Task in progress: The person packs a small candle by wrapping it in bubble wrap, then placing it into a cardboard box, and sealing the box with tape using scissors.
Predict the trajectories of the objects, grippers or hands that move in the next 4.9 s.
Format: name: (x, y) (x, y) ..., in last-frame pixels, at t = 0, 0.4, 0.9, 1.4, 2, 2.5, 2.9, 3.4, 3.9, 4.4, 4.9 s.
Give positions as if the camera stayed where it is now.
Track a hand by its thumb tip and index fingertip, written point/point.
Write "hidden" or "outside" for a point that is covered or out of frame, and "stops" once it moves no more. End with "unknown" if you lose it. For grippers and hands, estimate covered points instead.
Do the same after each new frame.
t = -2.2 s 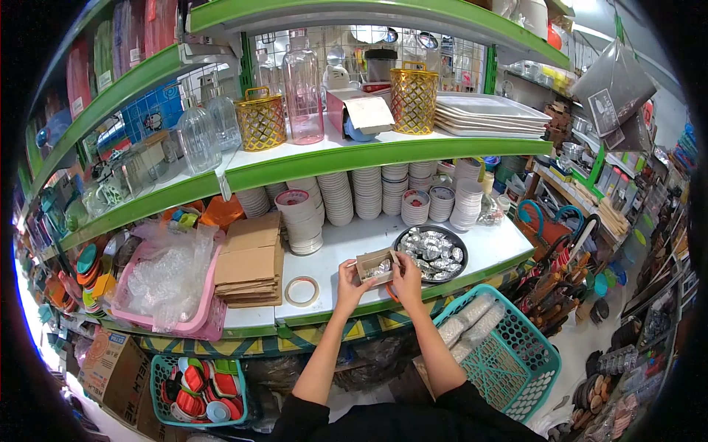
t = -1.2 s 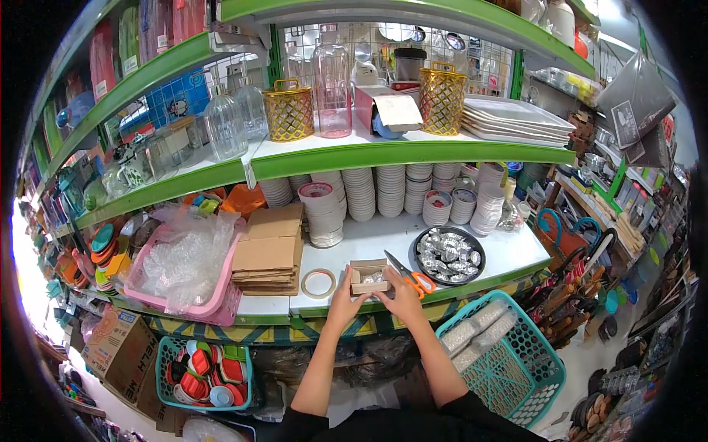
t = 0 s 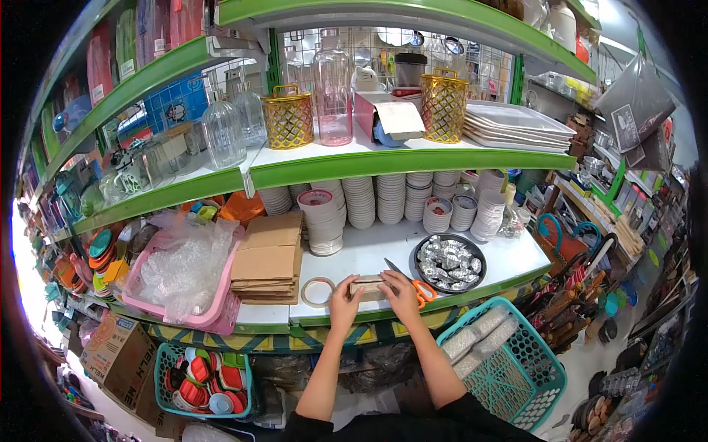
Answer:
roll of clear tape: (317, 292) (317, 292) (318, 291) (333, 288) (347, 296) (355, 300) (357, 307) (362, 317) (361, 320) (360, 324) (355, 325)
left hand: (362, 289)/(355, 275) (362, 290)/(359, 280) (337, 301)/(332, 289) (342, 297)/(336, 287) (365, 312)/(356, 296) (373, 322)/(367, 310) (369, 318)/(356, 296) (372, 332)/(361, 298) (370, 334)/(359, 301) (372, 340)/(362, 306) (367, 337)/(354, 304)
right hand: (381, 286)/(383, 273) (379, 288)/(380, 278) (377, 294)/(379, 280) (384, 293)/(385, 276) (366, 309)/(364, 290) (374, 312)/(371, 286) (376, 313)/(376, 295) (372, 312)/(381, 304) (368, 314)/(375, 305) (371, 319)/(380, 315) (371, 321)/(371, 309)

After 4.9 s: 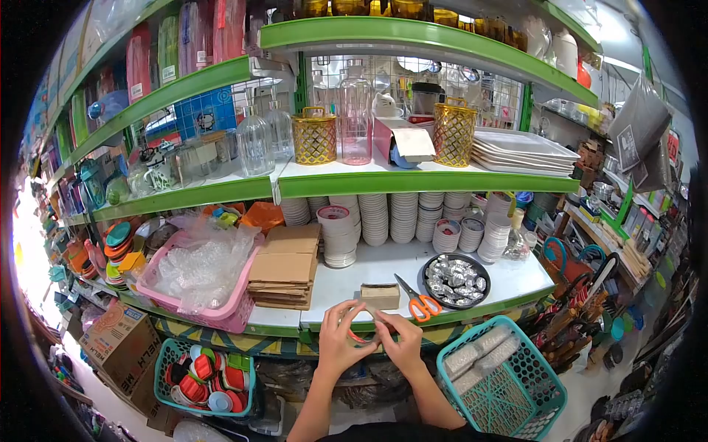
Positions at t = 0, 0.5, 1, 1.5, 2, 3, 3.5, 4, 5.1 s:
roll of clear tape: (364, 326) (363, 329) (367, 333) (369, 333) (362, 335) (369, 344) (372, 341) (373, 331) (373, 317)
left hand: (374, 338)/(364, 305) (375, 348)/(368, 309) (378, 352)/(371, 315) (381, 349)/(370, 316) (373, 351)/(362, 317) (384, 364)/(369, 325) (386, 361)/(368, 321) (387, 343)/(370, 312) (383, 318)/(365, 298)
right hand: (378, 323)/(380, 312) (382, 325)/(381, 320) (384, 325)/(386, 321) (387, 322)/(389, 317) (377, 331)/(377, 324) (384, 327)/(387, 324) (385, 315)/(390, 314) (380, 301)/(383, 299) (370, 289)/(372, 286)

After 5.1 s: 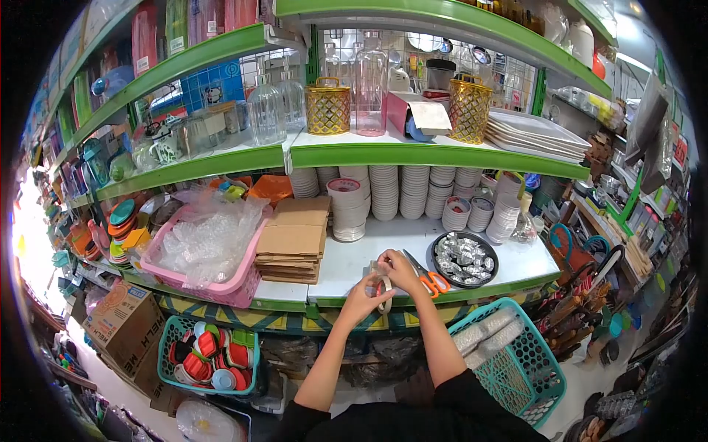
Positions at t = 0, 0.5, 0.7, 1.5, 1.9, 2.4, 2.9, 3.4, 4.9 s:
left hand: (392, 294)/(374, 273) (384, 284)/(372, 276) (384, 283)/(374, 280) (373, 276)/(373, 284) (373, 276)/(373, 284) (385, 278)/(378, 291) (385, 283)/(385, 287) (385, 286)/(385, 284) (384, 291)/(385, 287)

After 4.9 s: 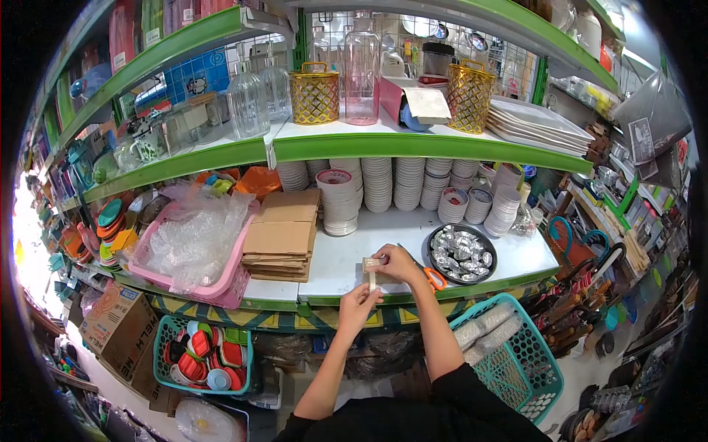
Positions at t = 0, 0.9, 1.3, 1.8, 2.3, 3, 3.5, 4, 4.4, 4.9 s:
orange-handled scissors: (429, 275) (429, 275) (429, 275) (429, 275) (417, 268) (420, 272) (411, 272) (416, 282) (409, 279) (403, 278)
left hand: (378, 290)/(379, 286) (379, 292)/(372, 292) (379, 292)/(366, 278) (382, 292)/(366, 269) stops

